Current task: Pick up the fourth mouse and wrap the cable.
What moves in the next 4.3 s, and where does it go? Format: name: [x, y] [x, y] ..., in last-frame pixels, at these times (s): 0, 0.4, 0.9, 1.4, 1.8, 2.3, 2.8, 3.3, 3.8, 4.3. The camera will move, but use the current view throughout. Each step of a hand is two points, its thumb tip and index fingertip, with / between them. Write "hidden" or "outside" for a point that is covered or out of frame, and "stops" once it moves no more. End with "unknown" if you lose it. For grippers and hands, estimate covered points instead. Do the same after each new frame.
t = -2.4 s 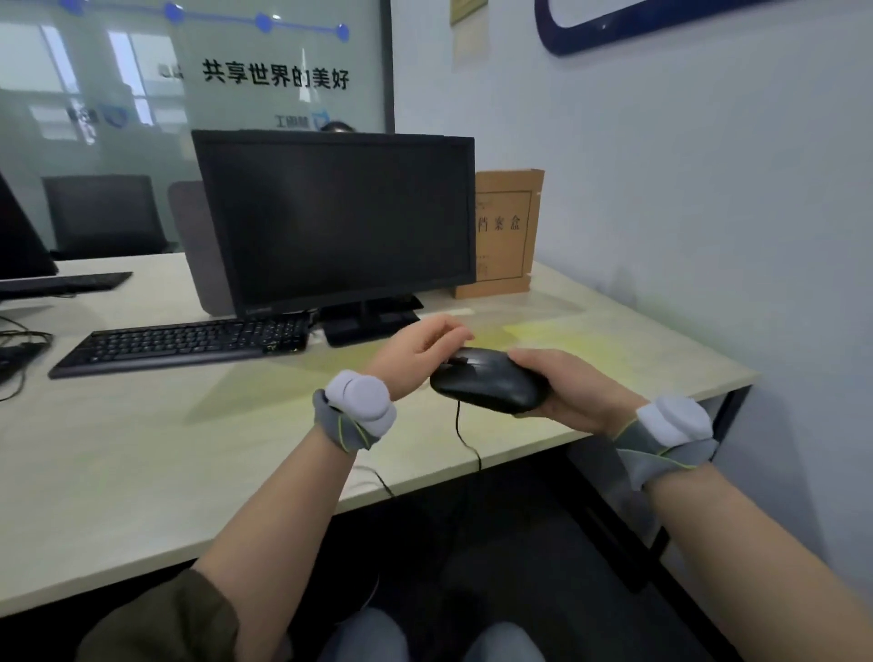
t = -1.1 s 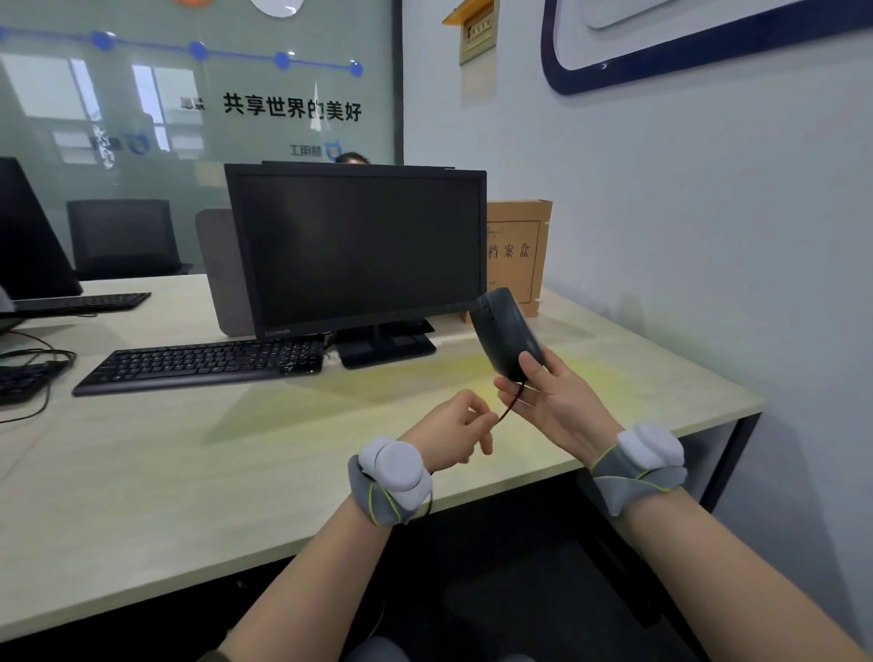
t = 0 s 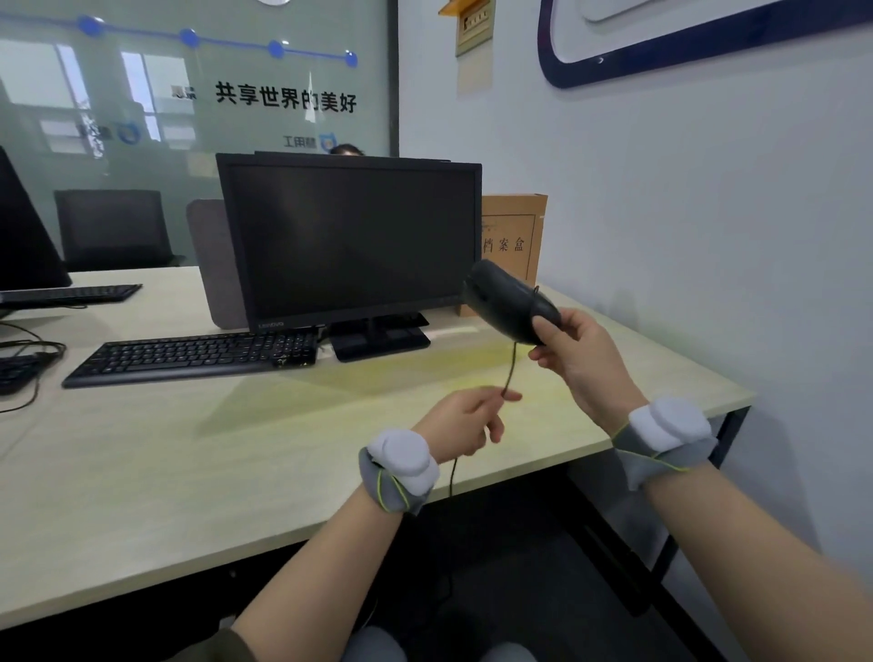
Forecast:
black wired mouse: [511, 303] [523, 375] [494, 384] [520, 347] [515, 395] [500, 355] [542, 358] [512, 424] [513, 346] [486, 427]
left hand: [498, 395]/[523, 400] [494, 371]/[493, 371] [483, 367]/[497, 371] [499, 434]/[498, 440] [491, 378]/[496, 388] [486, 398]/[495, 413] [508, 374]/[503, 428] [460, 336]/[462, 347] [502, 418]/[498, 422] [494, 386]/[494, 387]
right hand: [535, 321]/[534, 316] [522, 382]/[515, 357] [524, 370]/[496, 368] [533, 352]/[545, 340] [526, 396]/[519, 369] [540, 349]/[524, 357] [549, 366]/[557, 343] [539, 407]/[515, 394] [541, 346]/[534, 353] [514, 408]/[503, 405]

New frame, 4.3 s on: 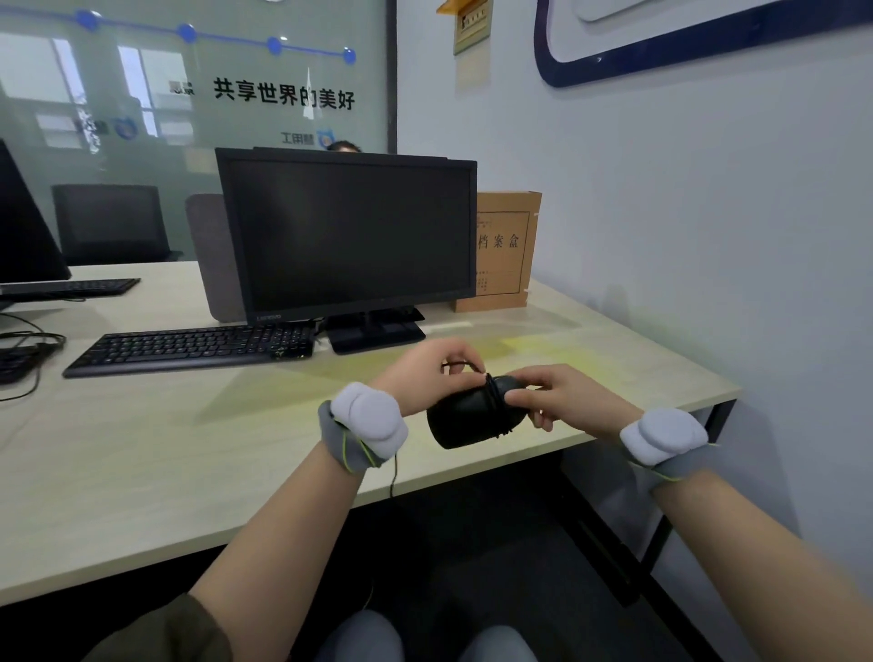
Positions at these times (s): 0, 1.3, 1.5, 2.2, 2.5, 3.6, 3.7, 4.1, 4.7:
black wired mouse: [476, 412] [485, 401] [488, 368] [528, 355] [508, 416] [490, 399] [496, 393] [512, 308] [458, 412]
left hand: [483, 372]/[484, 374] [481, 350]/[485, 352] [461, 344]/[483, 340] [483, 363]/[501, 371] [503, 341]/[507, 342] [500, 359]/[498, 349] [493, 346]/[498, 345] [480, 376]/[495, 378] [452, 359]/[460, 364]
right hand: [503, 395]/[493, 392] [519, 380]/[515, 393] [528, 353]/[525, 375] [552, 349]/[547, 340] [540, 389]/[517, 391] [526, 380]/[509, 384] [535, 374]/[516, 391] [541, 322]/[522, 327] [494, 402]/[473, 394]

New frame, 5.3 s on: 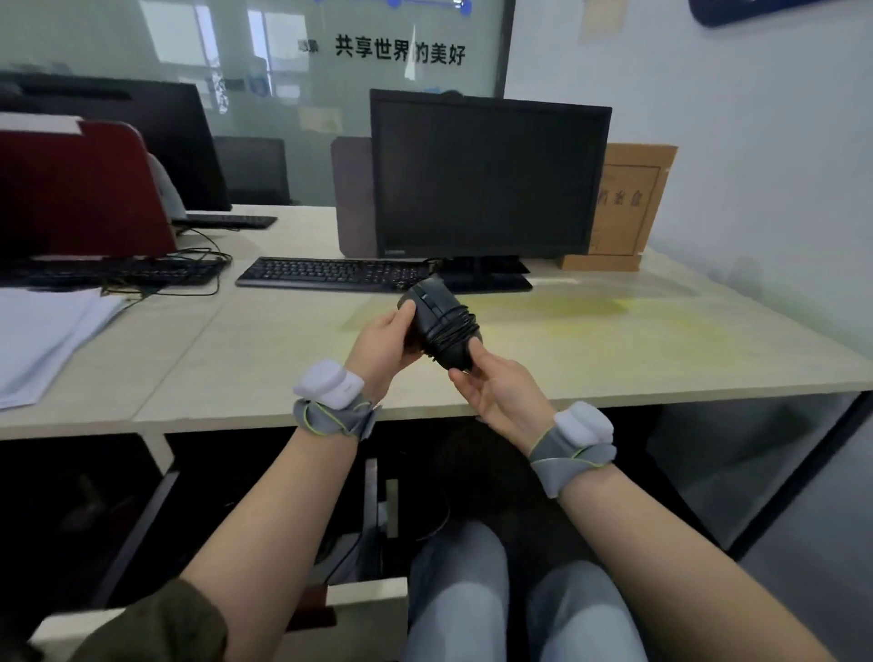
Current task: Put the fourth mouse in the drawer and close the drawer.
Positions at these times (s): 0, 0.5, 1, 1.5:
black wired mouse: [441, 324] [313, 478] [308, 536] hidden
left hand: [413, 305]/[427, 317] [304, 439]/[303, 458] [328, 522]/[325, 531] [316, 525]/[312, 523]
right hand: [466, 340]/[454, 350] [340, 483]/[347, 469] [320, 510]/[321, 506] [298, 609]/[299, 545]

